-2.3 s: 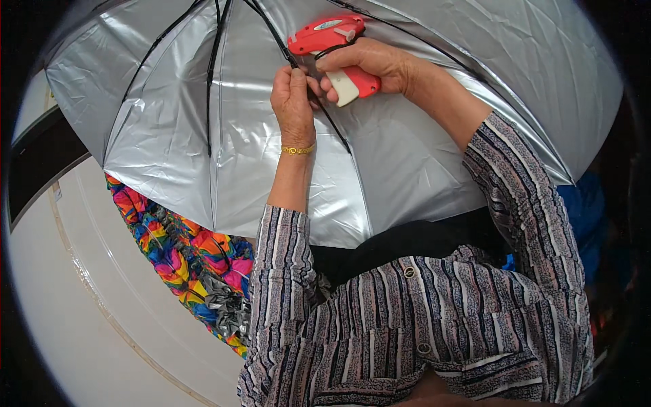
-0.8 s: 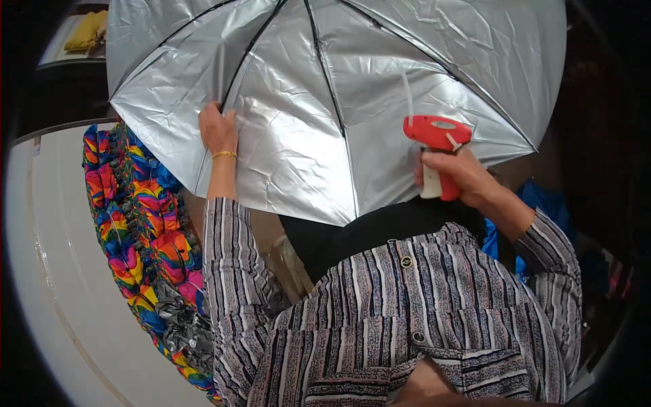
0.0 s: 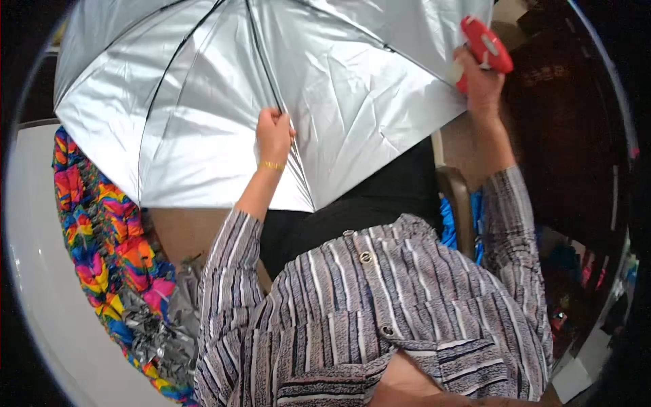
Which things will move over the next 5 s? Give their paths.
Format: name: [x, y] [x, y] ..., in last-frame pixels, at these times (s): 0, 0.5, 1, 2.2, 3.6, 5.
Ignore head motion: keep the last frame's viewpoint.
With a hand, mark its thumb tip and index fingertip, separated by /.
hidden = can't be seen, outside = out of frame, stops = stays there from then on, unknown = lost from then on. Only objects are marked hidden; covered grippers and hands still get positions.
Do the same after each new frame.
open silver-lined umbrella: [264, 76] [265, 65] [271, 103] [279, 119] [281, 114] [306, 114]
red and white tagging gun: [482, 53] [496, 58] [340, 124] [335, 138] [333, 133] [339, 97]
left hand: [286, 115]/[283, 115] [304, 129]/[304, 128] [301, 126]/[304, 127] [301, 126]/[302, 129] [302, 128]/[303, 130] [311, 94]/[305, 98]
right hand: [462, 51]/[465, 49] [465, 50]/[475, 42] [327, 131]/[323, 129] [321, 147]/[318, 147] [322, 146]/[322, 145] [322, 97]/[320, 97]

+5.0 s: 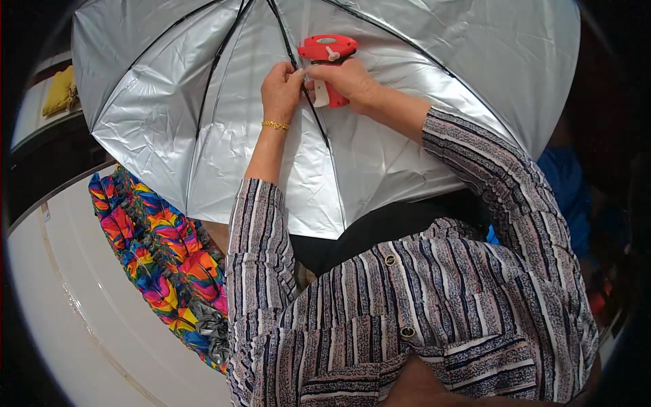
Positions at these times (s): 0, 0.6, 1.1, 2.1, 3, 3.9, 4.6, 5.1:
open silver-lined umbrella: [305, 92] [303, 91] [301, 90] [295, 90] [284, 120] [276, 104] [294, 104] [296, 107]
red and white tagging gun: [329, 63] [327, 62] [324, 57] [315, 53] [394, 133] outside [347, 117] [344, 118]
left hand: [302, 70]/[299, 76] [302, 70]/[300, 70] [295, 70]/[295, 71] [290, 69]/[290, 71] [248, 102]/[244, 101] [228, 126]/[219, 126] [311, 113]/[316, 114] [308, 112]/[316, 114]
right hand: [310, 70]/[310, 70] [313, 69]/[310, 73] [307, 60]/[303, 65] [300, 60]/[298, 66] [389, 138]/[386, 141] outside [335, 126]/[334, 125] [331, 134]/[331, 134]

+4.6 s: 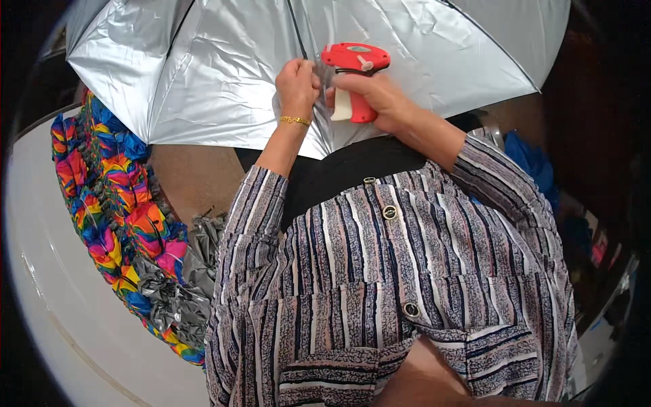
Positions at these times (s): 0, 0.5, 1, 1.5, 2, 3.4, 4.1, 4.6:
open silver-lined umbrella: [295, 51] [297, 54] [292, 54] [295, 55] [297, 44] [310, 30] [314, 34] [298, 31]
red and white tagging gun: [355, 76] [349, 77] [347, 75] [345, 71] [363, 65] [351, 3] outside [347, 7]
left hand: [311, 64]/[315, 67] [308, 63]/[316, 67] [307, 61]/[316, 64] [309, 60]/[318, 66] [312, 65]/[314, 73] [313, 10]/[309, 15] [313, 9]/[311, 13] [284, 7]/[281, 15]
right hand: [340, 81]/[337, 80] [331, 90]/[329, 90] [330, 86]/[327, 86] [327, 82]/[327, 85] [342, 65]/[338, 69] [333, 7]/[325, 11] [329, 4]/[331, 9] [329, 12]/[327, 15]

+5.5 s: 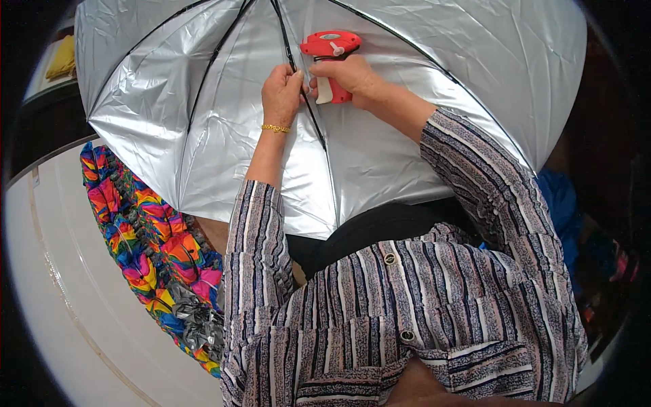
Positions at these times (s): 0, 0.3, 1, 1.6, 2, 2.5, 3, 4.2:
open silver-lined umbrella: [310, 92] [311, 94] [311, 99] [308, 108] [311, 107] [314, 103] [313, 91] [316, 95]
red and white tagging gun: [332, 60] [331, 62] [331, 60] [325, 60] [328, 60] [340, 63] [356, 71] [346, 66]
left hand: [301, 71]/[300, 76] [301, 70]/[301, 77] [302, 72]/[302, 75] [303, 73]/[302, 77] [305, 70]/[305, 74] [303, 70]/[302, 74] [301, 70]/[298, 73] [311, 63]/[299, 54]
right hand: [313, 70]/[314, 71] [314, 73]/[313, 73] [317, 66]/[312, 70] [310, 70]/[306, 72] [310, 72]/[314, 76] [325, 69]/[323, 71] [342, 78]/[340, 78] [328, 75]/[327, 74]

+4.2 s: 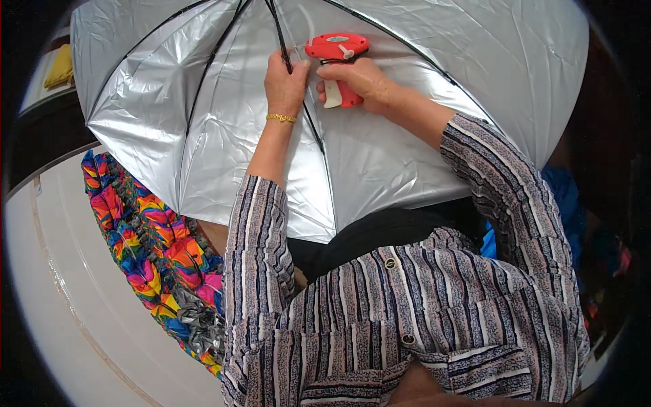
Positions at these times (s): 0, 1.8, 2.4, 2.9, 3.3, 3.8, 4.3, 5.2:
open silver-lined umbrella: [310, 94] [305, 98] [309, 104] [310, 107] [308, 111] [308, 113] [310, 119] [310, 123]
red and white tagging gun: [339, 63] [327, 63] stops
left hand: [304, 62]/[292, 54] [296, 65]/[296, 70] stops
right hand: [321, 73]/[320, 72] [315, 73]/[307, 75] unknown

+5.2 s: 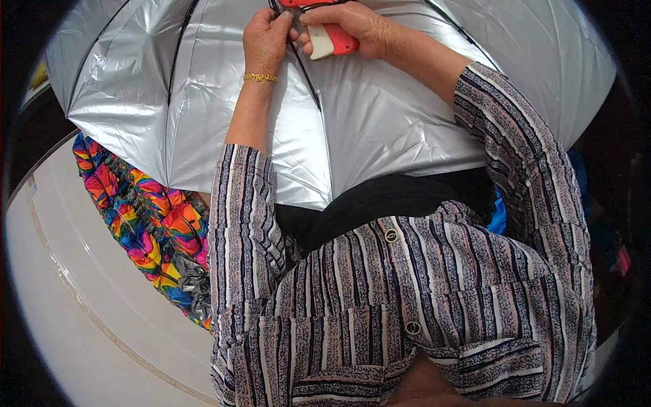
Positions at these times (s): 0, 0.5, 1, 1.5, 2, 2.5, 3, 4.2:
open silver-lined umbrella: [305, 79] [306, 80] [297, 46] [292, 48] [293, 49] [292, 52] stops

